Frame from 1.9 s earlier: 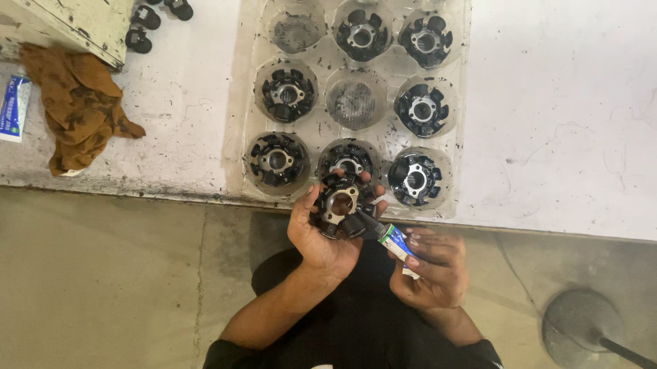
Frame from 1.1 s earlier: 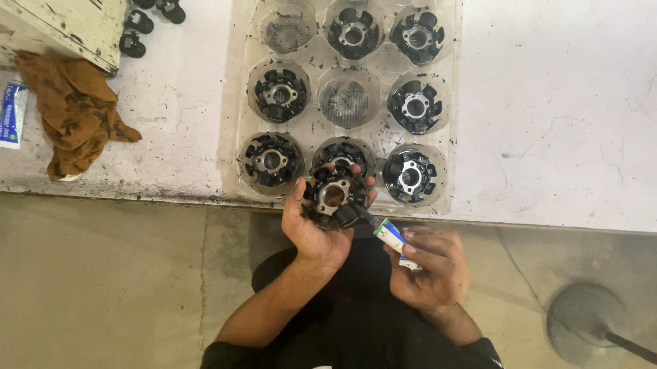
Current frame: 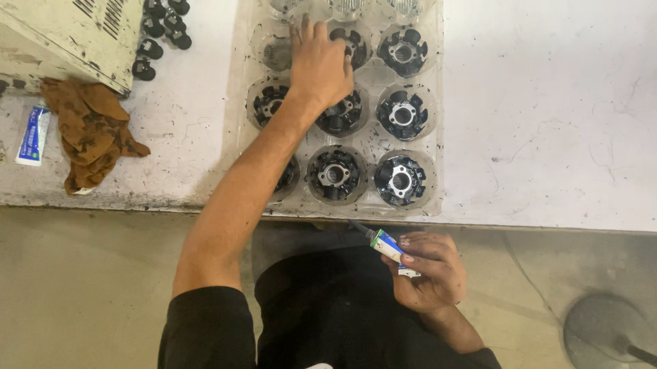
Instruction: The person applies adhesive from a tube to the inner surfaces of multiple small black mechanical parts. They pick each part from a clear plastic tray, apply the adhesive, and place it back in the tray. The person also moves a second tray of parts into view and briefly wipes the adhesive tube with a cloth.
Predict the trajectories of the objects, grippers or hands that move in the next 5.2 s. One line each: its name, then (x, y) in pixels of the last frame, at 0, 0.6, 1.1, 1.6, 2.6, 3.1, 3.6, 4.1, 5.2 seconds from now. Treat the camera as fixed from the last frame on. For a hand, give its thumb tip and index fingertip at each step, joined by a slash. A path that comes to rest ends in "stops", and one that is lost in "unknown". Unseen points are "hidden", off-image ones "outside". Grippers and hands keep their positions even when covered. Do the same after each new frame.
adhesive tube with nozzle: (389, 248) (448, 230) (443, 203) (417, 218) (389, 248) (382, 258) (382, 258) (393, 258) (386, 255)
black stator with metal hub: (347, 49) (372, 76) (375, 206) (303, 183) (304, 194) (309, 198) (311, 201) (313, 203) (326, 208)
left hand: (346, 61)/(336, 51) (384, 87)/(369, 89) (405, 255)/(387, 200) (294, 197)/(332, 154) (294, 219)/(335, 189) (297, 221)/(334, 193) (289, 213)/(331, 189) (283, 209)/(309, 181) (297, 194)/(329, 183)
right hand: (384, 253)/(407, 256) (444, 238)/(470, 236) (451, 212)/(454, 192) (420, 229)/(436, 214) (385, 253)/(410, 255) (384, 273)/(394, 269) (388, 269)/(397, 268) (388, 268)/(407, 270) (388, 264)/(402, 267)

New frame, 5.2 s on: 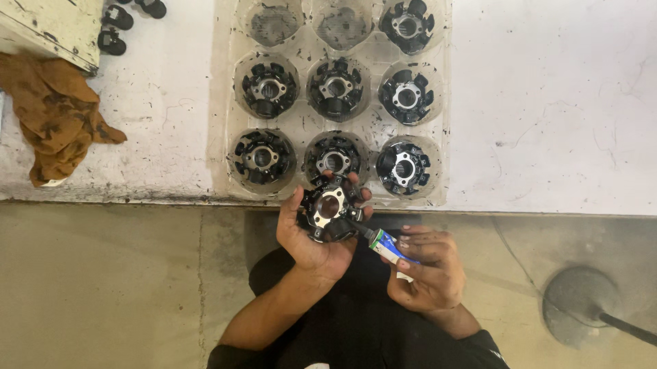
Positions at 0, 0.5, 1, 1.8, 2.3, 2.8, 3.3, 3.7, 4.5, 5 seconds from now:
adhesive tube with nozzle: (388, 248) (431, 244) (415, 244) (482, 260) (454, 252) (404, 265) (398, 276) (397, 280) (401, 278) (409, 272)
black stator with metal hub: (330, 207) (321, 65) (346, 20) (347, 30) stops
black stator with metal hub: (403, 168) (403, 168) (403, 168) (407, 172) (354, 172) (329, 209) (341, 231) (339, 230) (338, 222) (336, 222)
left hand: (294, 188)/(328, 175) (289, 35)/(319, 32) (339, 5)/outside (405, 143)/(428, 135) (353, 174)/(336, 173) (312, 217)/(324, 183) (326, 250)/(350, 217) (329, 247)/(352, 216) (322, 238)/(347, 210) (301, 213)/(332, 189)
right hand: (390, 256)/(405, 261) (428, 252)/(456, 252) (412, 251)/(440, 251) (481, 267)/(508, 269) (445, 262)/(477, 259) (398, 270)/(430, 274) (396, 286)/(415, 290) (397, 289)/(409, 297) (400, 285)/(411, 292) (396, 279)/(427, 285)

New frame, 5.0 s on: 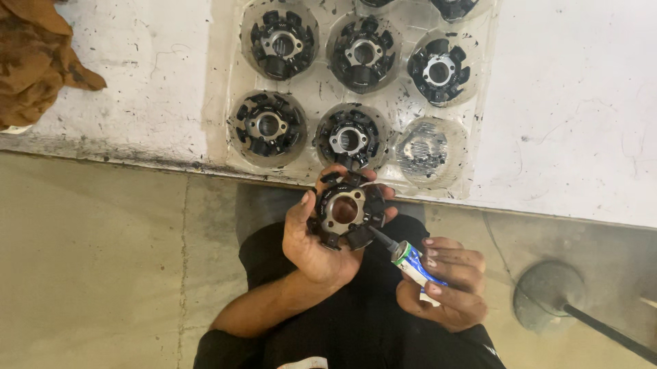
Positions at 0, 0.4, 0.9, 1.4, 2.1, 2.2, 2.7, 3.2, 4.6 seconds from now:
adhesive tube with nozzle: (413, 265) (407, 264) (401, 261) (469, 281) (496, 276) (504, 274) (518, 243) (423, 241) (404, 253)
black stator with metal hub: (345, 209) (346, 211) (342, 208) (376, 170) (432, 148) stops
black stator with metal hub: (438, 71) (438, 71) (438, 71) (438, 71) (438, 71) (447, 67) (465, 186) (399, 173) (381, 202)
left hand: (305, 194)/(341, 169) (306, 191)/(345, 174) (302, 188)/(342, 173) (369, 163)/(381, 133) (436, 95)/(430, 77) (447, 98)/(424, 76) (433, 226)/(420, 189) (346, 203)/(365, 128) (342, 210)/(373, 184)
right hand: (396, 270)/(432, 282) (393, 274)/(421, 283) (399, 272)/(415, 279) (466, 289)/(500, 299) (491, 281)/(524, 292) (497, 280)/(528, 289) (517, 253)/(534, 252) (430, 250)/(443, 234) (405, 260)/(420, 268)

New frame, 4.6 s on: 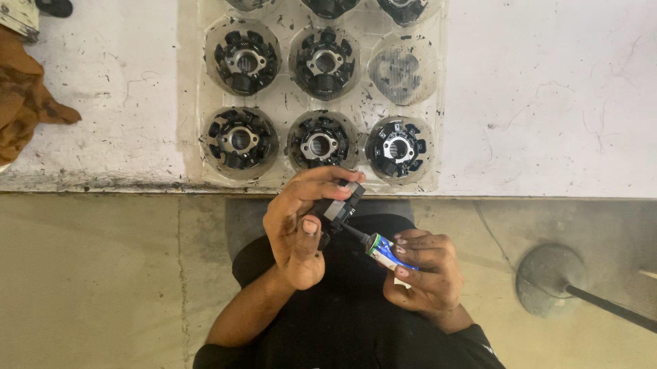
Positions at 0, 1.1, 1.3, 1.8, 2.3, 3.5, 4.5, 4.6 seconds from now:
adhesive tube with nozzle: (386, 254) (391, 243) (391, 241) (395, 243) (450, 242) (472, 222) (388, 249) (389, 249)
black stator with metal hub: (336, 210) (327, 202) (327, 202) (324, 197) (387, 97) (399, 67) stops
black stator with metal hub: (402, 6) (402, 6) (402, 6) (402, 6) (402, 6) (386, 154) (329, 215) (328, 216)
left hand: (310, 221)/(341, 192) (288, 189)/(320, 165) (290, 184)/(322, 164) (283, 178)/(321, 162) (378, 69)/(383, 60) (352, 183)/(354, 116) (312, 223)/(346, 190) (311, 219)/(348, 188)
right hand: (389, 260)/(401, 267) (384, 245)/(413, 255) (385, 244)/(412, 254) (391, 249)/(420, 257) (443, 247)/(474, 251) (463, 233)/(493, 230) (388, 256)/(404, 264) (387, 257)/(403, 263)

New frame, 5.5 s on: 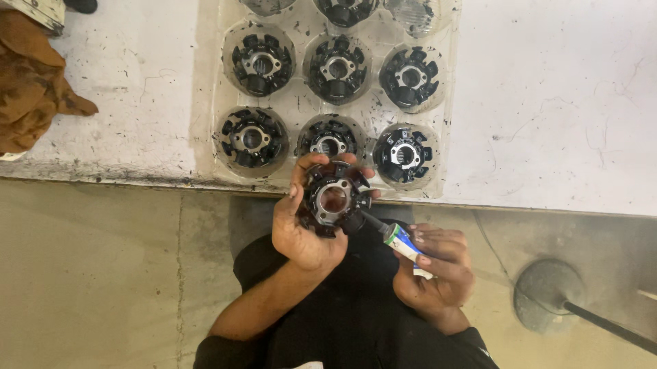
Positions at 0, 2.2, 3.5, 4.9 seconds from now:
adhesive tube with nozzle: (403, 244) (477, 237) (249, 193) (80, 132)
black stator with metal hub: (334, 199) (417, 10) outside outside
left hand: (291, 187)/(324, 160) outside (256, 198)/(246, 196) (314, 191)/(309, 177)
right hand: (398, 242)/(426, 257) (475, 243)/(502, 241) (351, 238)/(374, 223) outside

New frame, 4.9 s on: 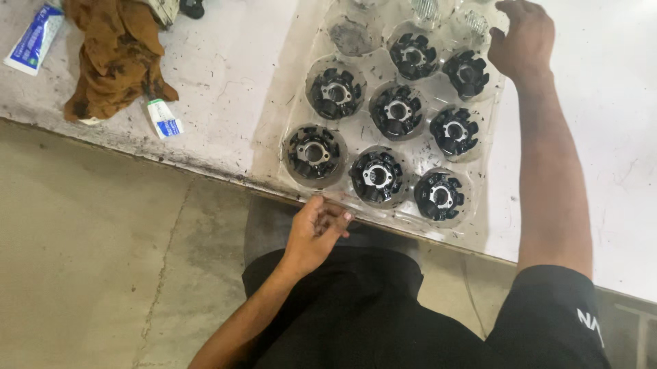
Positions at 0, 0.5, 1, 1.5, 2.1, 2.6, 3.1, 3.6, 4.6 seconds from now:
black stator with metal hub: (397, 111) (397, 111) (403, 106) (495, 154) (521, 172) (527, 166) (459, 129) (337, 86) (343, 102)
black stator with metal hub: (413, 55) (413, 55) (445, 53) (539, 125) (564, 140) (559, 137) (502, 85) (354, 30) (376, 56)
black stator with metal hub: (439, 196) (439, 196) (421, 201) (482, 239) (511, 259) (508, 255) (455, 233) (376, 180) (347, 201)
black stator with metal hub: (454, 131) (454, 131) (457, 142) (527, 203) (556, 216) (551, 214) (507, 178) (390, 113) (384, 146)
black stator with metal hub: (467, 73) (467, 73) (496, 89) (569, 168) (594, 177) (593, 177) (559, 122) (416, 56) (428, 96)
clear plastic tray: (400, 101) (399, 105) (430, 84) (549, 126) (568, 147) (587, 142) (518, 96) (351, 59) (358, 87)
clear plastic tray: hidden hidden (401, 94) (401, 94) (401, 94) (401, 94) (401, 94) (449, 122) (483, 124)
left hand: (348, 216)/(344, 202) (340, 197)/(347, 200) (334, 168)/(340, 171) (437, 183)/(437, 188) (475, 213)/(467, 218) (512, 202)/(508, 198) (412, 182)/(411, 185) (260, 156)/(267, 160) (231, 155)/(232, 155)

